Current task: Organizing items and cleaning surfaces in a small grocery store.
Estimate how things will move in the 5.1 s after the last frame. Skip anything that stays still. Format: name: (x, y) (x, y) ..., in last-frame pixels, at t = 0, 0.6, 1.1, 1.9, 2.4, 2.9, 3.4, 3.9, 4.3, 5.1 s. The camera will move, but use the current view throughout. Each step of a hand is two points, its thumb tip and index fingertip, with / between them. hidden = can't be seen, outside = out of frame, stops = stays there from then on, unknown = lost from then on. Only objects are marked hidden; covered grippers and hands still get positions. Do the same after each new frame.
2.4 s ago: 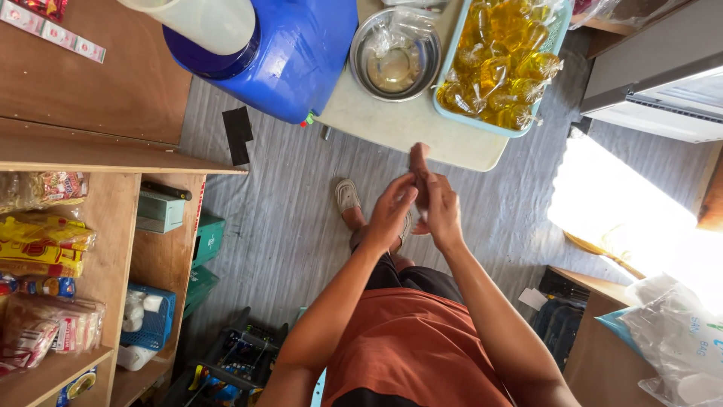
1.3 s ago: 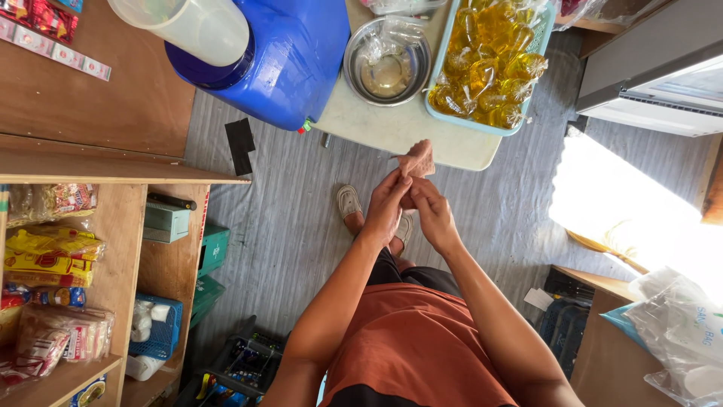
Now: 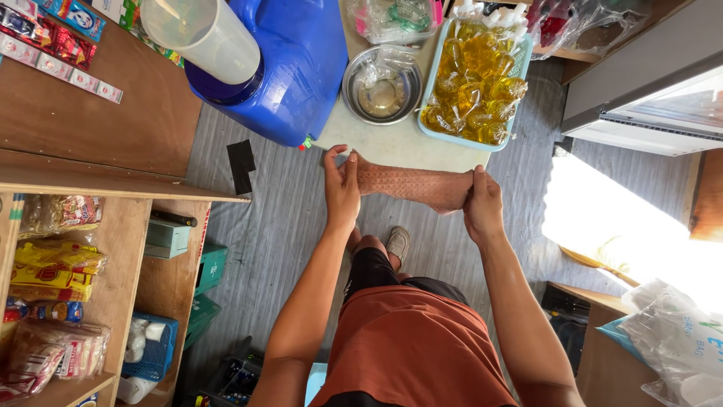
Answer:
pinkish-brown cleaning cloth: (413, 185) (409, 171) (405, 164) (396, 164) (336, 139) (341, 138) (339, 139) (338, 147) (330, 140) (330, 140)
bunch of clear plastic bags: (386, 61) (386, 61) (386, 61) (386, 61) (386, 61) (381, 58) (382, 59) (406, 31) outside (395, 17)
left hand: (354, 156)/(351, 149) (374, 186)/(368, 169) (360, 152)/(354, 147) (380, 179)/(391, 181) (336, 149)/(330, 145) (350, 148)/(346, 140) (356, 150)/(344, 141) (352, 131)/(337, 124) (386, 70)/(360, 55) (393, 31)/(396, 28)
right hand: (481, 168)/(460, 172) (445, 182)/(450, 161) (448, 169)/(451, 156) (394, 172)/(393, 167) (393, 141)/(387, 145) (391, 62)/(386, 71) (398, 57)/(397, 62) (418, 30)/(415, 19) outside (401, 19)/(401, 8)

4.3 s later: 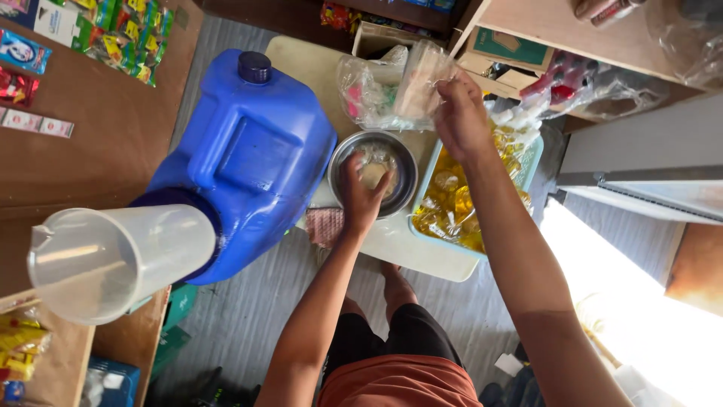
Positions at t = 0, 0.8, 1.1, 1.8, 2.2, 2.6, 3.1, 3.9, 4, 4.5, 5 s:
pinkish-brown cleaning cloth: (327, 226) (327, 226) (327, 226) (327, 226) (327, 226) (327, 226) (327, 226) (327, 226) (327, 226) (340, 212) (361, 165)
stainless steel bowl: (373, 173) (373, 173) (373, 173) (373, 173) (373, 173) (373, 173) (362, 169) (384, 232) (393, 245) (407, 255) (415, 238)
bunch of clear plastic bags: (423, 83) (405, 107) (408, 49) (386, 78) (393, 95) (350, 79) (331, 76) hidden hidden hidden hidden
clear container with pink latches: (384, 93) (384, 93) (384, 93) (384, 93) (379, 103) (336, 85) (315, 78) (335, 93) stops
left hand: (391, 175)/(361, 153) (402, 121)/(404, 116) (378, 123)/(374, 115) (353, 140)/(353, 139) (341, 203)/(330, 200) (349, 206)/(341, 205) (350, 205)/(339, 198) (328, 256)/(332, 241) (324, 251)/(324, 237) (359, 230)/(333, 201) (375, 173)/(364, 150)
right hand: (443, 81)/(433, 73) (412, 116)/(413, 100) (420, 56)/(422, 47) (391, 89)/(400, 59) (416, 84)/(416, 76) (374, 74)/(375, 68) (359, 74)/(370, 55) (404, 264)/(404, 256) (413, 279)/(412, 272) (423, 288)/(420, 284) (433, 272)/(427, 267)

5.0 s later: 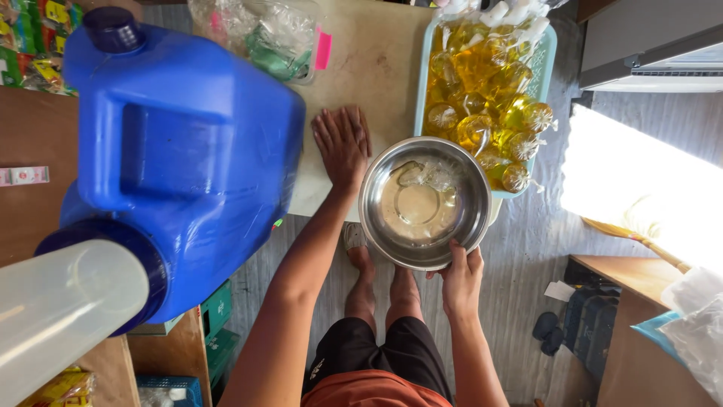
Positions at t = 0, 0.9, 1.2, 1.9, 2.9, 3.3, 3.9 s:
pinkish-brown cleaning cloth: (342, 129) (364, 167) (340, 200) hidden (354, 206) (433, 212) (490, 224)
stainless steel bowl: (425, 203) (439, 192) (433, 206) (400, 187) (375, 133) stops
left hand: (362, 133)/(341, 109) (379, 186)/(377, 158) (356, 221)/(342, 197) (383, 224)/(378, 204) (370, 221)/(358, 199) (444, 229)/(441, 202) (489, 232)/(496, 217)
right hand: (457, 239)/(448, 234) (471, 229)/(463, 225) (465, 244)/(455, 238) (429, 226)/(421, 222) (421, 210)/(420, 197) (477, 239)/(475, 233) (495, 254)/(499, 226)

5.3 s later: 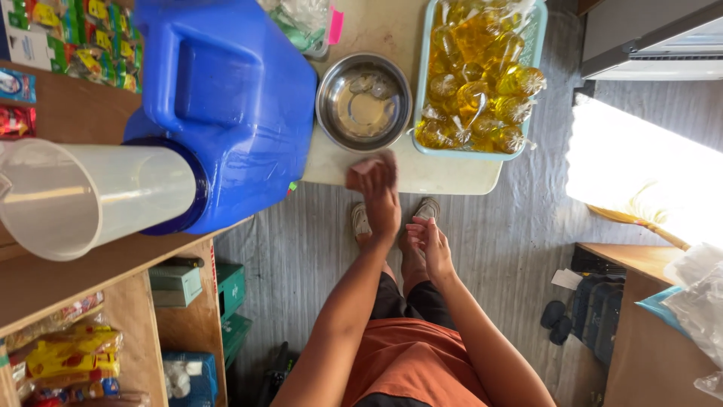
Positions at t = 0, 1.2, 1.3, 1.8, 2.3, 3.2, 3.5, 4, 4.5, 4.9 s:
pinkish-brown cleaning cloth: (368, 173) (351, 165) stops
light blue basket of oil pouches: (479, 74) (479, 74) (479, 74) (471, 74) (469, 87) (471, 113) (478, 125) (471, 182) (382, 290) (302, 371)
left hand: (394, 186)/(387, 164) (409, 186)/(402, 181) (427, 184)/(421, 180) (453, 150)/(448, 153) (451, 152)/(444, 158) (432, 166)/(418, 162) (437, 174)/(425, 170) (427, 233)/(414, 227) (349, 347)/(330, 339) outside
right hand: (431, 219)/(411, 218) (480, 150)/(468, 151) (502, 114)/(492, 116) (527, 15)/outside (522, 40)/(521, 24) (519, 46)/(507, 51) (531, 66)/(518, 67) (521, 119)/(508, 120) (418, 226)/(413, 228) (338, 311)/(337, 312)

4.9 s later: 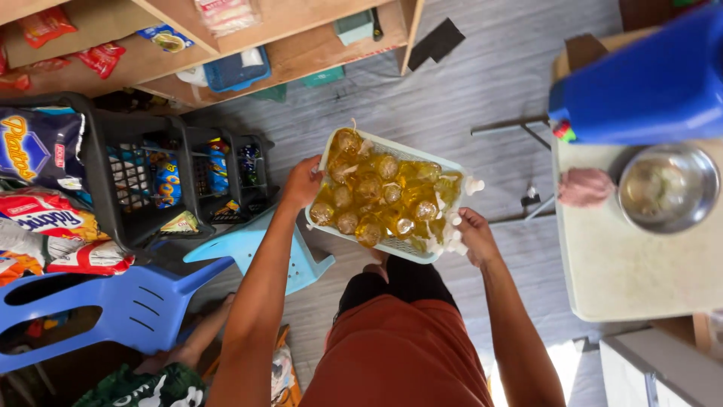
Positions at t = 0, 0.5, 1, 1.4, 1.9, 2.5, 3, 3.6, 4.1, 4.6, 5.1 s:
light blue basket of oil pouches: (387, 194) (320, 122) (311, 109) (314, 103) (316, 96) (314, 78) (309, 70) (316, 66) (319, 63) (317, 65) (310, 75)
pale green perforated bin: (354, 27) (354, 27) (354, 27) (354, 27) (354, 27) (354, 27) (354, 27) (354, 27) (354, 27) (354, 27) (362, 60)
left hand: (323, 173)/(326, 156) (272, 105)/(274, 92) (279, 78)/(279, 68) (292, 52)/(289, 42) (279, 67)/(279, 60) (289, 100)/(289, 92) (287, 99)/(288, 95) (290, 65)/(282, 57) (294, 50)/(288, 42) (288, 72)/(278, 69) (313, 126)/(311, 125)
right hand: (451, 216)/(447, 214) (369, 154)/(364, 150) (343, 140)/(340, 140) (333, 141)/(329, 142) (329, 132)/(327, 132) (323, 114)/(321, 114) (317, 102)/(313, 101) (322, 104)/(319, 103) (335, 118)/(332, 114) (344, 68)/(345, 62) (353, 84)/(355, 76)

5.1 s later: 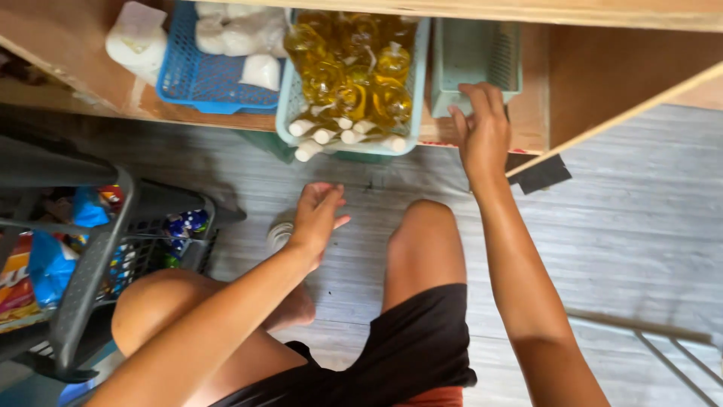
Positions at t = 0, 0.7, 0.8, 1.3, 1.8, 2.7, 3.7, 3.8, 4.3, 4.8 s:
light blue basket of oil pouches: (352, 75) (303, 114) (306, 114) (316, 145) (333, 173) (385, 120) (387, 93) (380, 91) stops
pale green perforated bin: (477, 63) (472, 91) (474, 94) (588, 83) stops
left hand: (340, 192)/(337, 188) (317, 173)/(319, 174) (321, 174)/(322, 177) (299, 216)/(302, 211) (270, 229)/(270, 234) (292, 45)/(293, 36) (319, 39)/(319, 33) (324, 41)/(320, 32) (324, 106)/(314, 68) (340, 18)/outside
right hand: (451, 107)/(461, 89) (462, 111)/(469, 95) (458, 116)/(466, 91) (397, 42)/(384, 45) (403, 110)/(407, 120) (450, 178)/(433, 184) (372, 163)/(355, 169) (371, 167)/(353, 173) (413, 147)/(413, 144) (371, 38)/(372, 20)

